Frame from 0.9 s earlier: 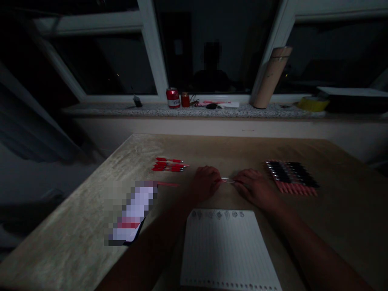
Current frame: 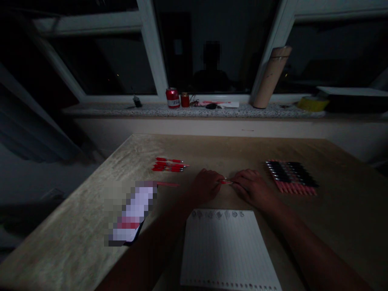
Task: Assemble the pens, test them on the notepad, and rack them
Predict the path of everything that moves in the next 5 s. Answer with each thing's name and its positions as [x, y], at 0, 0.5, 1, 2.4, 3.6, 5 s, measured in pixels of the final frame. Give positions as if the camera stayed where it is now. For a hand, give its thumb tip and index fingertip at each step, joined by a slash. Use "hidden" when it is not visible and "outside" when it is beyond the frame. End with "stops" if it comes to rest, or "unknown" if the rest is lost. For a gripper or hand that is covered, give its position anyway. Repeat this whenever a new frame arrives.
clear pen barrel with red clip: hidden hidden hidden [217, 177] [212, 169] [216, 178]
red ink refill: [225, 179] [225, 179] [225, 179] [225, 179] [225, 179] [223, 163]
red rubber pen grip: [226, 183] [227, 183] [234, 179] [234, 177] hidden hidden
left hand: [221, 185]/[223, 182] [222, 183]/[222, 181] [214, 175]/[215, 172] [220, 181]/[220, 177] [214, 176]/[212, 173] [222, 183]/[220, 181]
right hand: [235, 185]/[231, 183] [234, 186]/[229, 183] [240, 176]/[237, 174] [240, 175]/[237, 172] [230, 182]/[227, 180] [227, 161]/[225, 159]

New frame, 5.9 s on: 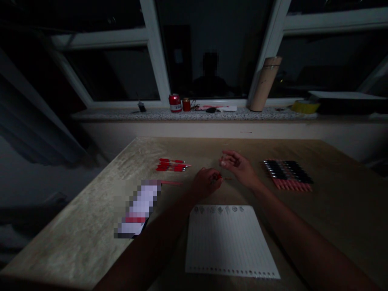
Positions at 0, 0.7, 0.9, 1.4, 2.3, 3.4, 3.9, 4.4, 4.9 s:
red ink refill: [223, 159] [220, 159] [223, 161] [223, 162] [222, 171] [234, 147] [234, 147] [225, 157] [222, 168]
right hand: [223, 163]/[224, 155] [225, 161]/[222, 156] [223, 163]/[225, 160] [224, 163]/[223, 161] [222, 174]/[220, 176] [234, 152]/[231, 148] [234, 151]/[233, 147] [225, 162]/[225, 159] [225, 163]/[223, 159]

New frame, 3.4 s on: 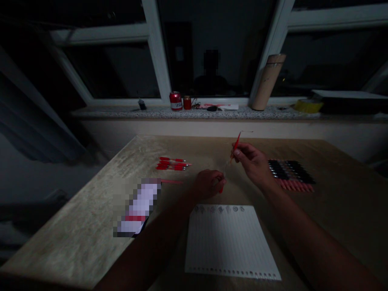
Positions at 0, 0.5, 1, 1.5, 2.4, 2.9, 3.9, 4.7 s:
clear pen barrel with red clip: [221, 181] [222, 182] [220, 181] [220, 181] [211, 171] [210, 169] [218, 177] [221, 178]
red ink refill: [236, 146] [236, 146] [227, 156] [223, 167] [211, 159] [210, 158] [220, 165] [224, 168]
left hand: [224, 183]/[223, 182] [225, 183]/[224, 183] [223, 181]/[221, 180] [223, 181]/[222, 179] [213, 171]/[211, 172] [211, 171]/[210, 171] [220, 178]/[218, 176] [223, 181]/[221, 180]
right hand: [235, 152]/[233, 147] [236, 151]/[235, 146] [226, 161]/[227, 159] [226, 162]/[224, 159] [223, 165]/[222, 164] [217, 181]/[212, 182] [226, 163]/[223, 160] [230, 157]/[227, 157]

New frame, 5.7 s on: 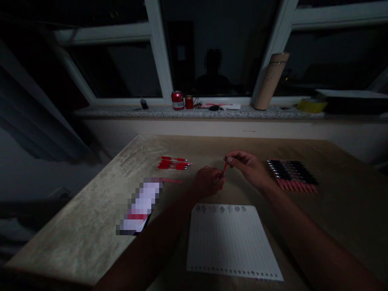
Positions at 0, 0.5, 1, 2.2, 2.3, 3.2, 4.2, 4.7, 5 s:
clear pen barrel with red clip: [222, 176] [221, 174] [211, 166] [218, 171] [219, 171] [220, 173] [211, 166] [220, 173] [221, 175]
red ink refill: [225, 167] [223, 165] [213, 156] [221, 163] [222, 163] [223, 167] hidden hidden hidden
red rubber pen grip: hidden hidden hidden [230, 153] [231, 151] [227, 156] [212, 155] [223, 164] [225, 166]
left hand: [224, 180]/[222, 179] [222, 177]/[221, 177] [213, 168]/[212, 167] [220, 176]/[219, 175] [221, 177]/[219, 176] [222, 177]/[220, 177] [212, 169]/[212, 168] [221, 177]/[220, 177] [223, 179]/[222, 180]
right hand: [228, 160]/[227, 158] [228, 161]/[227, 159] [218, 175]/[216, 177] [231, 157]/[229, 154] [233, 156]/[230, 152] [228, 161]/[227, 157] [214, 182]/[211, 182] [232, 157]/[229, 154] [233, 158]/[230, 153]

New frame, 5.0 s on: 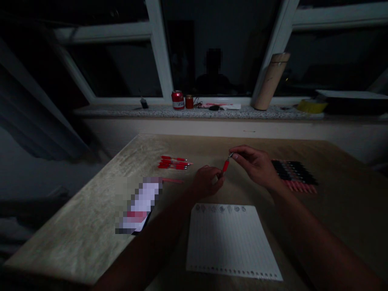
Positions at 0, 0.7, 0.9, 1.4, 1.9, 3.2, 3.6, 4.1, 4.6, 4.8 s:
silver pen tip cone: [231, 155] [229, 158] [229, 159] [229, 159] [228, 161] [228, 161] [227, 159] [227, 160] stops
right hand: [234, 157]/[230, 153] [230, 160]/[227, 158] [230, 161]/[227, 158] [230, 161]/[226, 159] [228, 161]/[228, 161] [228, 162]/[228, 163] [230, 161]/[225, 159] [228, 161]/[227, 164] [229, 163]/[226, 165] [228, 165]/[226, 167]

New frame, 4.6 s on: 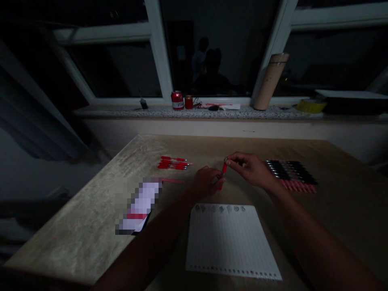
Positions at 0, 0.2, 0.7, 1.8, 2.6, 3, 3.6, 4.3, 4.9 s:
silver pen tip cone: [226, 161] [226, 163] [225, 165] [226, 164] [232, 163] [234, 164] [235, 169] stops
right hand: [228, 163]/[225, 165] [228, 165]/[226, 167] [227, 167]/[226, 170] [227, 165]/[228, 168] [234, 165]/[230, 165] [236, 166]/[231, 161] [237, 170]/[233, 170] [233, 166]/[244, 175] [237, 164]/[240, 171]

